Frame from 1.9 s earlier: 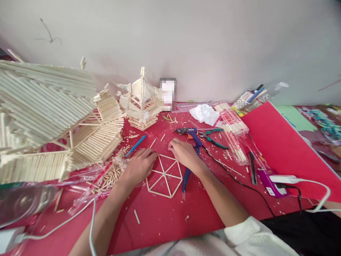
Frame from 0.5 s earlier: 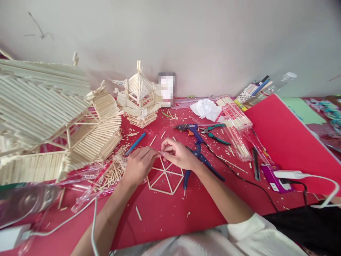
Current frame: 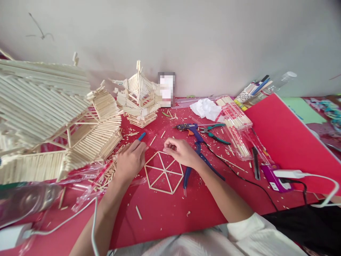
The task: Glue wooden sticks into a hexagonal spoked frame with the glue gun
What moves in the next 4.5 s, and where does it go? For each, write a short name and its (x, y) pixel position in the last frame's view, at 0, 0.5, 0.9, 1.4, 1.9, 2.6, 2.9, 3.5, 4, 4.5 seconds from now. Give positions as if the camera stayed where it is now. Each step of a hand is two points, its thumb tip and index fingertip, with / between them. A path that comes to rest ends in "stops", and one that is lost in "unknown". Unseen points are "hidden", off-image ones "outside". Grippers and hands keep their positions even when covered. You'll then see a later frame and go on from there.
left hand: (145, 147)/(145, 150) (141, 146)/(140, 149) (140, 145)/(140, 150) (146, 146)/(149, 144) (151, 149)/(153, 149) (163, 167)/(168, 165) (170, 167)/(171, 167) (158, 154)/(163, 153) (161, 155)/(164, 157) (155, 155)/(159, 149)
right hand: (163, 149)/(166, 152) (167, 141)/(170, 148) (167, 144)/(173, 150) (165, 148)/(166, 151) (160, 162)/(156, 163) (165, 163)/(164, 163) (164, 163)/(162, 163) (158, 164)/(155, 161) (164, 154)/(157, 155) (158, 162)/(146, 154)

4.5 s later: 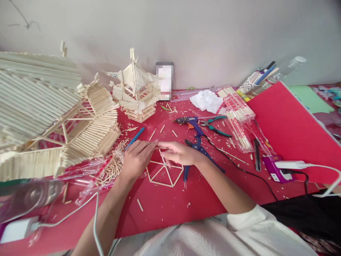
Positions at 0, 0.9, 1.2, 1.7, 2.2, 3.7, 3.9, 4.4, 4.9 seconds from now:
hexagonal spoked stick frame: (165, 164) (165, 164) (165, 164) (165, 164) (165, 164) (165, 165) (165, 165) (164, 155) (165, 152)
left hand: (154, 149)/(158, 144) (163, 155)/(165, 154) (169, 165)/(168, 167) (151, 145)/(154, 143) (152, 147)/(154, 146) (137, 143)/(136, 146) (136, 142)/(135, 144) (135, 144)/(137, 145) (140, 144)/(136, 146)
right hand: (157, 157)/(145, 149) (171, 151)/(161, 149) (171, 154)/(160, 153) (161, 153)/(150, 146) (160, 156)/(152, 150) (170, 149)/(170, 150) (170, 148)/(171, 150) (170, 140)/(171, 141) (172, 137)/(173, 138)

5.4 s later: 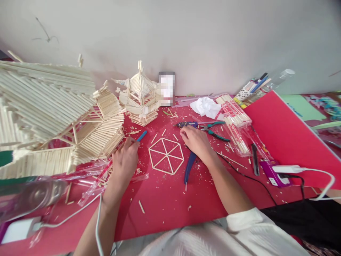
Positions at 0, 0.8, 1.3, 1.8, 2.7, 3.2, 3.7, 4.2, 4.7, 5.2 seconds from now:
short wooden stick: (175, 137) (175, 137) (175, 138) (171, 140) (161, 148) (160, 147) (158, 148) (157, 147) (157, 144) (147, 143)
left hand: (132, 148)/(139, 148) (133, 154)/(140, 152) (135, 155)/(140, 151) (142, 149)/(138, 146) (155, 150)/(159, 147) (153, 147)/(156, 146) (151, 148)/(155, 148) (156, 148)/(156, 145) (154, 145)/(153, 144) (148, 142)/(149, 138)
right hand: (183, 133)/(181, 134) (177, 138)/(178, 139) (178, 138)/(178, 139) (171, 140)/(170, 141) (164, 148)/(159, 149) (164, 149)/(161, 149) (162, 151)/(159, 151) (160, 151)/(158, 151) (160, 148)/(160, 148) (188, 158)/(190, 150)

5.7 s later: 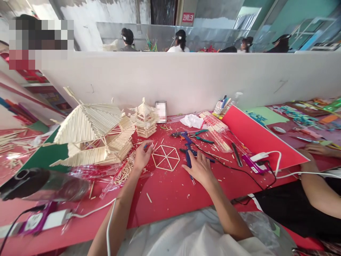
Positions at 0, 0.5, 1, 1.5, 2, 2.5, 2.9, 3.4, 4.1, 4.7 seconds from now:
blue-handled cutting pliers: (192, 155) (193, 153) (184, 147) (169, 153) (169, 153) (168, 153) (167, 153) (168, 153) (167, 152) (162, 148)
left hand: (153, 145)/(153, 142) (155, 146)/(155, 143) (158, 146)/(156, 143) (160, 148)/(158, 142) (161, 148)/(158, 142) (161, 149)/(159, 143) (161, 149)/(158, 142) (161, 149)/(159, 142) (161, 149)/(159, 142) (154, 146)/(153, 139)
right hand: (185, 165)/(191, 151) (196, 159)/(198, 151) (185, 149)/(182, 153) (169, 154)/(167, 159) (170, 155)/(167, 158) (170, 156)/(167, 158) (170, 156)/(166, 155) (171, 156)/(167, 156) (169, 156)/(167, 157) (163, 150)/(165, 154)

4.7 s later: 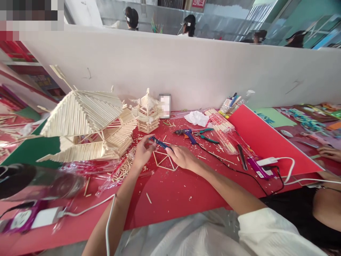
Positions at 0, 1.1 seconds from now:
blue-handled cutting pliers: (164, 146) (190, 153)
short wooden stick: (152, 140) (157, 146)
left hand: (157, 144)/(155, 136) (158, 144)/(156, 145)
right hand: (166, 148)/(167, 152) (190, 156)/(195, 154)

